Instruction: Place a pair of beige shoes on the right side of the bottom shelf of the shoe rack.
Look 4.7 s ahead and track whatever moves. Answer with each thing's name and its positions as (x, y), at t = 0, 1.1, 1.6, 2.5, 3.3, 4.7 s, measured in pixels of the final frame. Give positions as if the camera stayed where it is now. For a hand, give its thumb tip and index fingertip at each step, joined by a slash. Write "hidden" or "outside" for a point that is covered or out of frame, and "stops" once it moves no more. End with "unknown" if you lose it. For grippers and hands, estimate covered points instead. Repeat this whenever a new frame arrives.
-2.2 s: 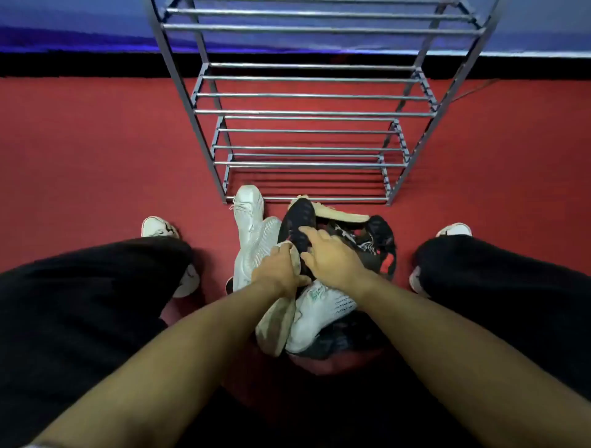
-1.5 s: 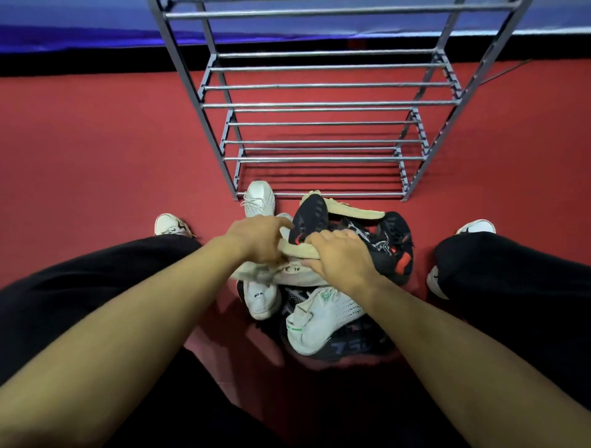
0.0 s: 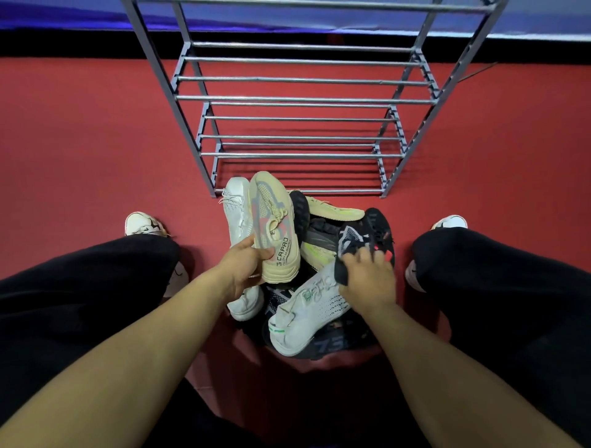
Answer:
cream sneaker with pink marks and lettering: (274, 227) (241, 247) (242, 245) (254, 257) hidden (255, 284)
beige sneaker with round tongue logo: (319, 256) (319, 256) (319, 256) (316, 251) (245, 230) (227, 217)
beige sneaker: (332, 211) (332, 211) (332, 211) (332, 211) hidden (402, 174)
white sneaker with green heel stripe: (309, 311) (313, 310) (289, 323) (290, 330) stops
left hand: (274, 253)/(277, 238) (235, 270)/(242, 257) (235, 267)/(242, 255) (252, 266)/(241, 254) (250, 247)/(245, 248) (232, 218)/(231, 225)
right hand: (347, 280)/(347, 260) (312, 302)/(297, 294) (278, 331)/(266, 320) (328, 276)/(333, 264) (300, 187)/(284, 185) (399, 198)/(400, 192)

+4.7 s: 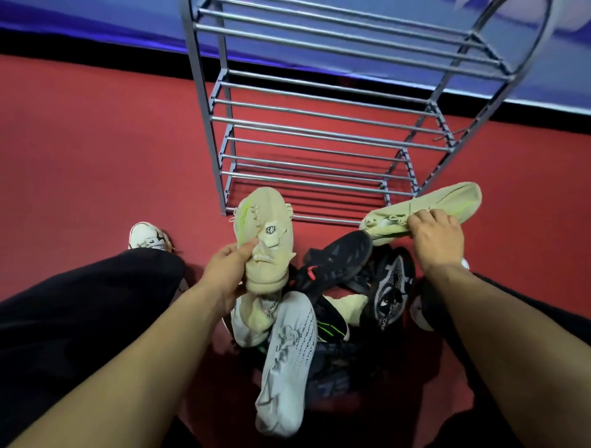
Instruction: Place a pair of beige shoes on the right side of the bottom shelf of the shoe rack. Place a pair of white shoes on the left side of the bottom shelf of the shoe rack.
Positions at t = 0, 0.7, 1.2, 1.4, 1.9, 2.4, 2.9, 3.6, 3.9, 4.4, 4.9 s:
beige sneaker with round tongue logo: (265, 238) (265, 242) (275, 249) (273, 249) (280, 215) (308, 237) (325, 201) (337, 198) stops
beige sneaker: (422, 212) (321, 297) (320, 293) (315, 284) (329, 220) (362, 239) (369, 201) (363, 200) stops
white sneaker with black heel lettering: (278, 250) (278, 250) (278, 250) (278, 250) (278, 250) (278, 250) (278, 250) (278, 250) (278, 250) (278, 250) (260, 259)
left hand: (259, 239)/(256, 245) (256, 242)/(256, 250) (264, 246)/(270, 253) (265, 261)/(271, 260) (267, 243)/(274, 227) (299, 245)/(304, 245) (323, 212)/(315, 207) (320, 208)/(316, 206) (262, 221)/(262, 219) (253, 246)/(252, 249) (251, 251)/(252, 246)
right hand: (417, 235)/(418, 229) (342, 311)/(336, 301) (328, 324)/(330, 314) (322, 308)/(324, 297) (341, 250)/(340, 237) (373, 253)/(368, 247) (380, 217)/(377, 207) (376, 216)/(378, 212) (340, 224)/(340, 221) (277, 229)/(280, 236) (272, 241)/(267, 243)

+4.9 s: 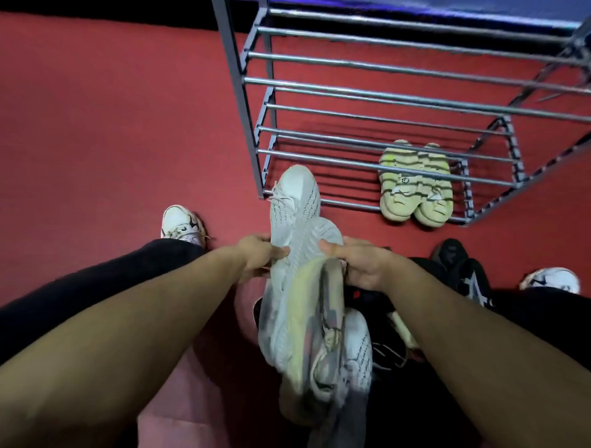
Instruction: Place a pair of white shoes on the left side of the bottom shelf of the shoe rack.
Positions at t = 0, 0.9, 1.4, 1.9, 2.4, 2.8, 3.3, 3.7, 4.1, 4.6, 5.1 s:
white sneaker with green heel stripe: (293, 212) (313, 276) (315, 283) (304, 277) (295, 277) (292, 295) (289, 309) (266, 286) (273, 298) (308, 368) (332, 337)
white sneaker with green heel stripe: (351, 369) (351, 369) (351, 369) (351, 369) (351, 369) (351, 369) (339, 373) (353, 364) (374, 309) (376, 287) (367, 269)
white sneaker with black heel lettering: (300, 268) (406, 364) (400, 357) (404, 382) (387, 359) stops
left hand: (290, 254)/(291, 247) (307, 295)/(308, 285) (310, 295)/(311, 285) (297, 281)/(298, 276) (288, 277)/(288, 274) (286, 291)/(285, 286) (282, 297)/(281, 293) (264, 268)/(268, 265) (270, 275)/(269, 273) (288, 309)/(292, 315) (309, 306)/(305, 301)
right hand: (316, 246)/(310, 247) (430, 335)/(415, 322) (414, 358)/(416, 344) (405, 349)/(411, 350) (416, 313)/(408, 297) (347, 419)/outside (357, 409)/(381, 409) (385, 391)/(398, 395) (395, 340)/(412, 352) (403, 337)/(416, 315) (390, 312)/(387, 299)

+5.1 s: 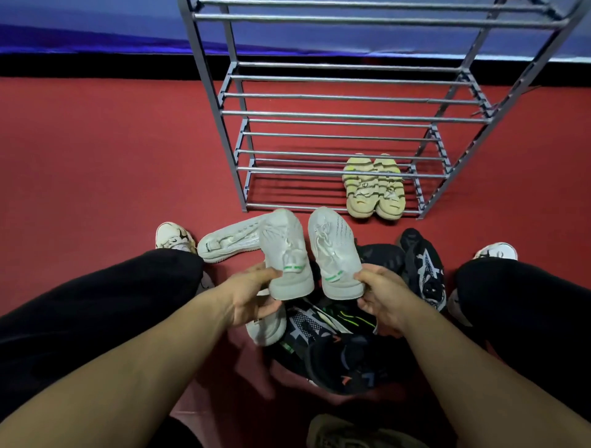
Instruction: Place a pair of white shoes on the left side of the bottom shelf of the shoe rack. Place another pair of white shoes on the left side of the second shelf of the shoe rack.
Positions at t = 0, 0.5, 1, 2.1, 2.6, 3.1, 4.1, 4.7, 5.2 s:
white sneaker with green heel stripe: (285, 254) (277, 194) (283, 162) (281, 174) stops
white sneaker with green heel stripe: (335, 253) (313, 204) (310, 174) (309, 187) stops
white sneaker with black heel lettering: (233, 239) (233, 239) (233, 239) (249, 227) (272, 212) (328, 277) (325, 235) (331, 167) (308, 132)
white sneaker with black heel lettering: (267, 325) (267, 325) (267, 325) (267, 325) (267, 325) (270, 293) (266, 237) (280, 176) (275, 138)
left hand: (285, 276)/(282, 273) (270, 230)/(277, 222) (271, 191)/(272, 191) (246, 231)/(242, 229) (269, 209)/(264, 217) (258, 321)/(258, 324) (258, 267)/(259, 262) (264, 196)/(273, 183) (264, 151)/(269, 144)
right hand: (352, 278)/(349, 269) (331, 223)/(328, 217) (323, 197)/(323, 191) (282, 248)/(278, 238) (280, 238)/(287, 225) (337, 295)/(339, 278) (339, 256)/(333, 236) (343, 192)/(338, 177) (316, 147)/(316, 142)

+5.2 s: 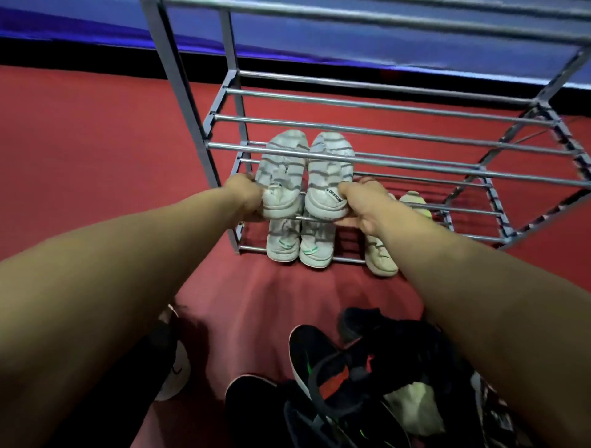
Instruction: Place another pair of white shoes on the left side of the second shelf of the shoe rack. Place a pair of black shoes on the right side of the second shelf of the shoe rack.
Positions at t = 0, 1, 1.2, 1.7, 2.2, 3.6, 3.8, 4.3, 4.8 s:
black sneaker with white mesh pattern: (314, 447) (314, 447) (314, 447) (316, 446) outside (380, 399) (380, 424) (382, 431) (373, 383)
black sneaker with white mesh pattern: (476, 378) (476, 378) (476, 378) (476, 378) (476, 378) (476, 378) (476, 378) (476, 383) (467, 321)
left hand: (267, 195)/(273, 186) (334, 370)/(342, 377) (331, 413)/(333, 417) (302, 431)/(296, 430) (303, 443)/outside (359, 445)/outside (357, 441)/outside (356, 435)/outside (354, 397)/(348, 393)
right hand: (338, 193)/(338, 185) (383, 392)/(383, 401) (395, 438)/outside outside/(406, 446) outside/(406, 440) (415, 385)/(401, 391) (506, 425)/(493, 422) (495, 434)/(478, 427) (467, 389)/(466, 376)

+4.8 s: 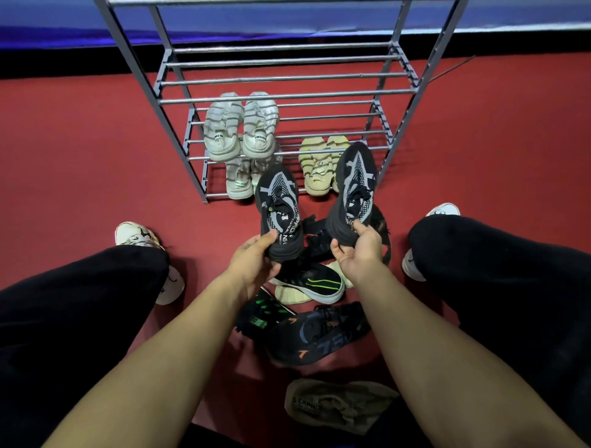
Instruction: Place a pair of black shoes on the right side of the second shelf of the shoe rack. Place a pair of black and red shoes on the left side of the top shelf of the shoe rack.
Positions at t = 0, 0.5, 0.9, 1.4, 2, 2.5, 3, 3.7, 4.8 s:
black sneaker with white mesh pattern: (280, 212) (307, 150) (314, 114) (317, 115) (315, 121) (315, 121) (315, 121) (315, 121) hidden
black sneaker with white mesh pattern: (354, 192) (352, 145) (347, 119) (346, 125) (347, 118) stops
black sneaker with red accents: (319, 238) (319, 238) (319, 238) (319, 238) (319, 238) (316, 239) (316, 240) (303, 224) (190, 73)
black sneaker with red accents: (379, 231) (379, 231) (379, 231) (379, 231) (379, 231) (379, 231) (371, 229) (354, 230) (274, 70)
left hand: (277, 231)/(276, 234) (303, 170)/(302, 175) (313, 129)/(314, 137) (312, 134)/(305, 146) (290, 232)/(292, 230) (285, 256)/(279, 248) (282, 248)/(275, 250) (284, 234)/(285, 237) (188, 98)/(192, 110)
right hand: (350, 224)/(351, 219) (366, 164)/(369, 160) (357, 129)/(360, 133) (359, 134)/(367, 136) (336, 238)/(345, 234) (345, 261)/(351, 261) (374, 252)/(393, 263) (349, 232)/(345, 236) (296, 103)/(292, 104)

